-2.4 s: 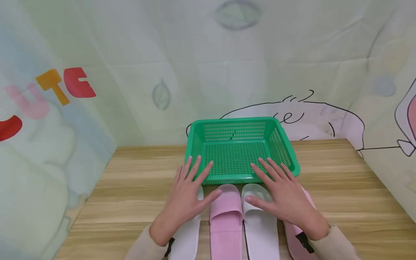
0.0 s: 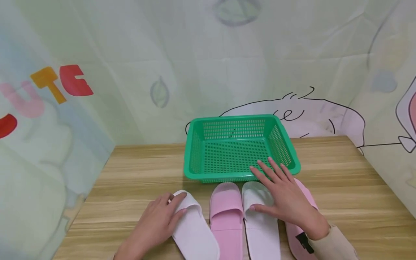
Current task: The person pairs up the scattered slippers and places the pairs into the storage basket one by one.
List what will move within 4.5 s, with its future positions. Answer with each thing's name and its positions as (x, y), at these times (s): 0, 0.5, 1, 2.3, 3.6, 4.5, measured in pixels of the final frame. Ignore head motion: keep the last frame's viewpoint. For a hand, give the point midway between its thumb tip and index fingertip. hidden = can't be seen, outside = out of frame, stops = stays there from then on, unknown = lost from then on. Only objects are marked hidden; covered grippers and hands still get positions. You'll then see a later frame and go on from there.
white slipper: (194, 228) (199, 232) (199, 232) (199, 230) (200, 220) (200, 218)
left hand: (179, 201) (183, 204) (186, 213) (183, 219) (183, 213) (183, 211)
right hand: (242, 186) (242, 186) (242, 187) (253, 198) (254, 204) (259, 204)

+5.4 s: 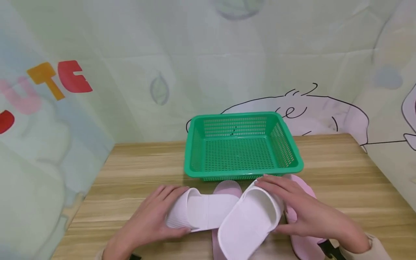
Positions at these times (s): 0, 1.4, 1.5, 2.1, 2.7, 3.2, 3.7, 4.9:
white slipper: (199, 212) (196, 210) (197, 210) (202, 211) (209, 210) (214, 209) (217, 208) (224, 205)
white slipper: (252, 217) (253, 205) (251, 205) (247, 204) (244, 204) (243, 203) (246, 203) (249, 200)
left hand: (183, 207) (193, 206) (195, 205) (201, 205) (208, 205) (212, 205) (218, 205) (224, 201)
right hand: (255, 206) (250, 199) (249, 199) (245, 199) (241, 199) (236, 200) (234, 201) (236, 198)

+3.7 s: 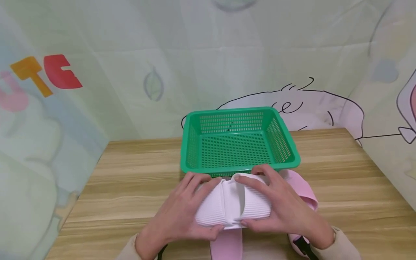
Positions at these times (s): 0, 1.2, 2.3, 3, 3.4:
white slipper: (214, 206) (220, 202) (246, 170) (246, 151) (241, 139)
white slipper: (242, 200) (245, 197) (271, 170) (270, 151) (263, 137)
left hand: (214, 202) (220, 198) (200, 182) (196, 187) (196, 187)
right hand: (231, 198) (233, 195) (263, 171) (262, 152) (258, 141)

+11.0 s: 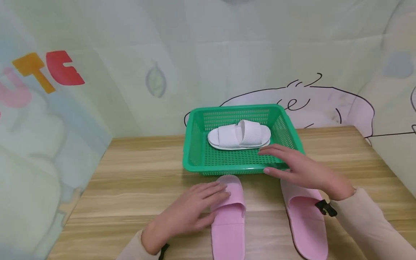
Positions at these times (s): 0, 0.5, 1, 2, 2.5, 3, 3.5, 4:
pink slipper: (228, 218) (228, 218) (229, 217) (223, 221) (219, 221) (219, 220) (214, 221) (213, 220)
left hand: (215, 203) (218, 202) (221, 200) (206, 208) (205, 213) (211, 214) (206, 215) (206, 217)
right hand: (253, 162) (259, 167) (258, 167) (258, 166) (258, 167) (258, 166) (258, 167) (262, 170)

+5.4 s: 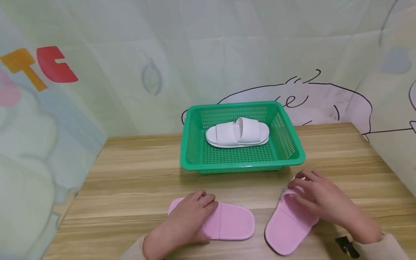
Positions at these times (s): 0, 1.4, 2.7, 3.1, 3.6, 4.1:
pink slipper: (212, 220) (212, 220) (212, 218) (213, 219) (216, 209) (219, 203)
left hand: (205, 220) (207, 217) (199, 214) (203, 217) (205, 206) (206, 199)
right hand: (279, 192) (291, 205) (291, 208) (292, 208) (291, 208) (290, 205)

